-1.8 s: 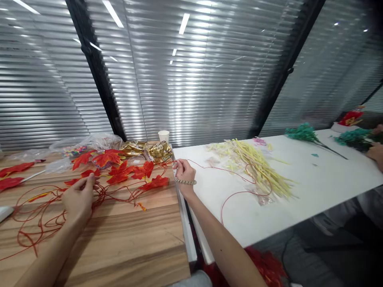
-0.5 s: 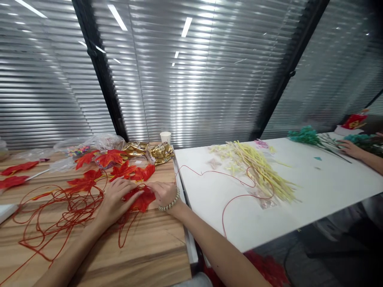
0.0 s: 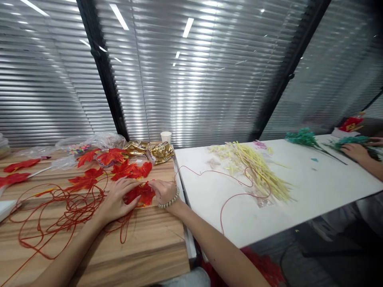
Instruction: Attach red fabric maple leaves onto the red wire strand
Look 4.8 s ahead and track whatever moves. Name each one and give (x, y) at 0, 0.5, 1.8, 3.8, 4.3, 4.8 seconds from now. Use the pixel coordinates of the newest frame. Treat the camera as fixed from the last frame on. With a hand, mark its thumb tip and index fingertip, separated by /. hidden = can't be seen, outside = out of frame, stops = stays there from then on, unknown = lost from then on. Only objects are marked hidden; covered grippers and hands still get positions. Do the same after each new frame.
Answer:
red wire strand: (69, 209) (69, 209) (69, 209) (84, 173) (62, 182) (51, 190)
red fabric maple leaf: (141, 195) (144, 190) (143, 192) (195, 181) stops
red fabric maple leaf: (140, 170) (140, 170) (140, 170) (140, 170) (149, 173) (153, 170)
red fabric maple leaf: (86, 179) (86, 179) (86, 179) hidden (118, 170) (118, 170)
left hand: (139, 195)/(143, 184) (138, 194)/(143, 188) (131, 197)/(143, 194) unknown
right hand: (152, 187)/(145, 184) (151, 185)/(147, 183) (147, 191)/(147, 192) (178, 167)/(174, 165) (177, 166)/(172, 164) (161, 172)/(159, 171)

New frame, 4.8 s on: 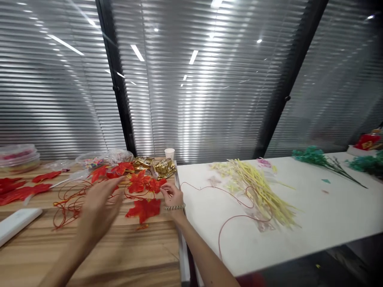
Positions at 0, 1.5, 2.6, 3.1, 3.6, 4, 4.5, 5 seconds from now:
red wire strand: (75, 201) (92, 200) (100, 198) (101, 198) stops
red fabric maple leaf: (156, 186) (176, 182) stops
red fabric maple leaf: (138, 182) (144, 190) (144, 195) (146, 195) stops
left hand: (137, 194)/(137, 177) (115, 182)/(108, 177) (141, 188)/(143, 188) (146, 190)/(146, 185) (149, 192)/(148, 188) (149, 193)/(147, 191) (149, 192)/(148, 193) (150, 193)/(149, 189)
right hand: (162, 189)/(161, 187) (161, 193)/(158, 192) (157, 195)/(156, 198) (155, 198)/(152, 198) (157, 198)/(152, 197) (157, 197)/(153, 197) (160, 194)/(155, 195) (164, 191)/(159, 191)

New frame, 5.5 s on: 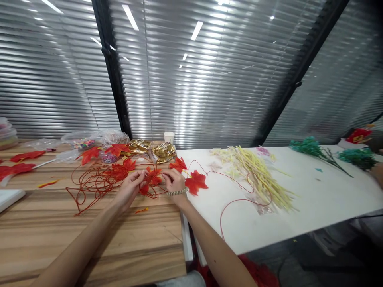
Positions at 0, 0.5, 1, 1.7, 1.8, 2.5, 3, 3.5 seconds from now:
left hand: (146, 173)/(147, 173) (150, 174)/(147, 173) (151, 176)/(150, 172) stops

